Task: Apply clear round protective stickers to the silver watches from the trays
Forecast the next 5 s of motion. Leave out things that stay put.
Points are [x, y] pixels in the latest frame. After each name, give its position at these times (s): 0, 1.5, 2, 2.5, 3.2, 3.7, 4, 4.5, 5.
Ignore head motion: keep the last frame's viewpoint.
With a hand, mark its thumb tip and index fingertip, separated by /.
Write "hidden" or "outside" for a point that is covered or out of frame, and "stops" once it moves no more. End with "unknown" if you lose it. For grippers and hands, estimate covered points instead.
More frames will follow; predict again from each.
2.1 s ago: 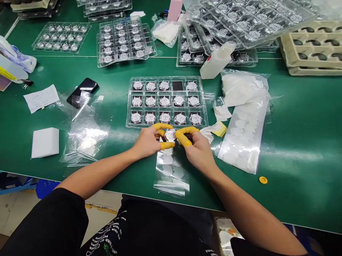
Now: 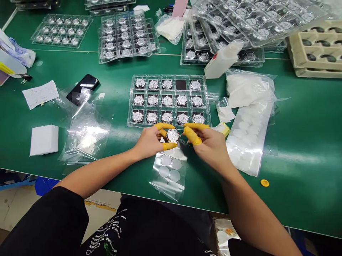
silver watch: [173, 135] [173, 136] [172, 135] [170, 134] [172, 132] hidden hidden hidden [179, 84]
silver watch: [167, 84] [167, 84] [167, 84] [167, 84] [167, 84] [167, 84] [167, 84] [164, 86] [174, 138]
small yellow card: [223, 130] [195, 132] [206, 128] [178, 135] [193, 139] stops
left hand: [175, 147]/[174, 129] [175, 147]/[174, 130] [175, 146]/[173, 129] [174, 145]/[172, 128] [176, 145]/[173, 126] [179, 148]/[175, 129] [180, 149]/[177, 130] [177, 145]/[175, 130] [180, 154]/[177, 130]
right hand: [187, 129]/[187, 127] [189, 133]/[199, 122] [200, 127]/[205, 127] [191, 136]/[177, 135] [197, 129]/[199, 119] unknown

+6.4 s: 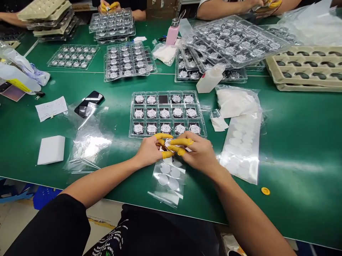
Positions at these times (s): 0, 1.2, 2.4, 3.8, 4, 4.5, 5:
silver watch: [168, 144] [175, 150] [172, 145] [172, 146] [173, 147] [172, 147] [164, 99]
small white wiping tissue: [172, 144] [211, 147] stops
left hand: [174, 155]/[171, 138] [177, 157]/[178, 144] [175, 157]/[175, 139] [175, 158]/[175, 140] [174, 159]/[176, 141] [176, 160]/[177, 142] [174, 154]/[175, 138]
right hand: [180, 144]/[177, 144] [192, 148]/[190, 137] [176, 145]/[177, 143] [179, 140]/[179, 147] [167, 150]/[172, 147] [179, 143]/[178, 142] [164, 97]/[167, 95]

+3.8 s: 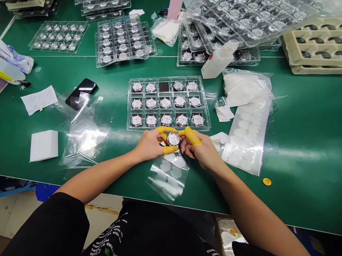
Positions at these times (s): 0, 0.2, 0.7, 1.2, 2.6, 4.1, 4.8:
silver watch: [173, 139] [174, 140] [173, 141] [164, 88] stops
silver watch: [150, 87] [150, 87] [150, 87] [150, 87] [170, 136] stops
small white wiping tissue: [220, 141] [220, 141] [220, 141] [220, 141] [220, 141] [185, 137] [184, 139]
right hand: [180, 133]/[179, 140] [168, 144]/[173, 141] [181, 137]/[179, 135] [165, 85]/[167, 82] [200, 125]/[206, 120] [177, 137]/[175, 137] [176, 136]/[175, 136]

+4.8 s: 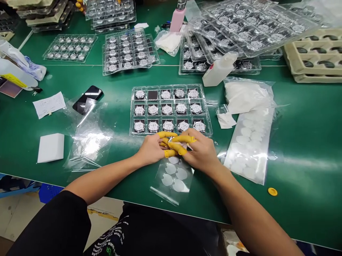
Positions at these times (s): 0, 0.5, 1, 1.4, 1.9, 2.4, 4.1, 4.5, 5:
silver watch: [172, 142] [176, 146] [176, 149] [176, 147] [173, 144] stops
small yellow card: [195, 146] [195, 146] [195, 146] [195, 146] hidden hidden [250, 151] [194, 145] [184, 148]
small white wiping tissue: [184, 146] [206, 144] [206, 144] [206, 144] [206, 144] [206, 144] [230, 147] [224, 139] [224, 139]
left hand: [179, 155]/[176, 137] [181, 159]/[179, 139] [181, 162]/[181, 143] [181, 160]/[179, 141] [179, 158]/[177, 139] [180, 159]/[178, 139] [180, 158]/[177, 140] stops
right hand: [178, 142]/[177, 142] [185, 148]/[187, 147] [189, 146]/[189, 148] [197, 136]/[197, 136] [178, 143]/[179, 144] [177, 142]/[179, 145] [239, 149]/[241, 147] [186, 146]/[194, 148] [181, 150]/[186, 154]

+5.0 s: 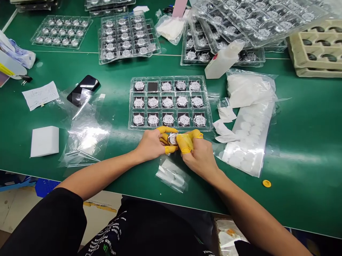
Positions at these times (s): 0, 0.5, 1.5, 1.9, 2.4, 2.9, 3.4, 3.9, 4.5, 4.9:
silver watch: [173, 139] [174, 137] [177, 141] [153, 81] [152, 84] [150, 87] stops
silver watch: [139, 86] [139, 86] [139, 86] [139, 86] [139, 86] [162, 101] [175, 142] [172, 136] stops
small yellow card: [183, 142] [192, 141] [210, 135] [210, 135] [210, 135] [210, 135] [210, 135] [211, 138] [213, 144] [224, 146]
left hand: [177, 152]/[177, 133] [178, 149]/[175, 131] [181, 153]/[182, 133] [182, 152]/[180, 130] [182, 150]/[179, 134] [182, 151]/[177, 131] [181, 160]/[180, 135] [180, 151]/[174, 129] stops
right hand: [180, 143]/[186, 147] [192, 142]/[190, 142] [185, 141]/[187, 137] [155, 86]/[157, 82] [142, 91]/[144, 87] [152, 108]/[162, 94] [170, 144]/[174, 129] [212, 140]/[206, 140] [213, 139]/[208, 139] [223, 133]/[221, 129]

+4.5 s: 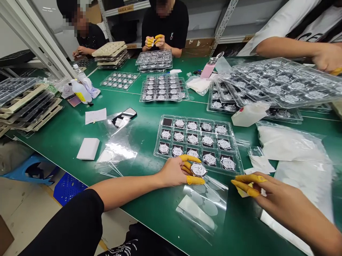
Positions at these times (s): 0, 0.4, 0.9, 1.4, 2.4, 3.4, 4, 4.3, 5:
small yellow card: [244, 190] [254, 191] stops
small white wiping tissue: [256, 180] [256, 180] [250, 169] [199, 171] [211, 173] [232, 178] hidden hidden hidden
right hand: [246, 188]/[239, 187] [259, 184]/[257, 180] [251, 172]/[257, 173] [201, 173]/[198, 171] [204, 173]/[203, 173] [238, 179]/[242, 181] [205, 175]/[204, 175] [207, 174]/[198, 170] [205, 172]/[203, 171]

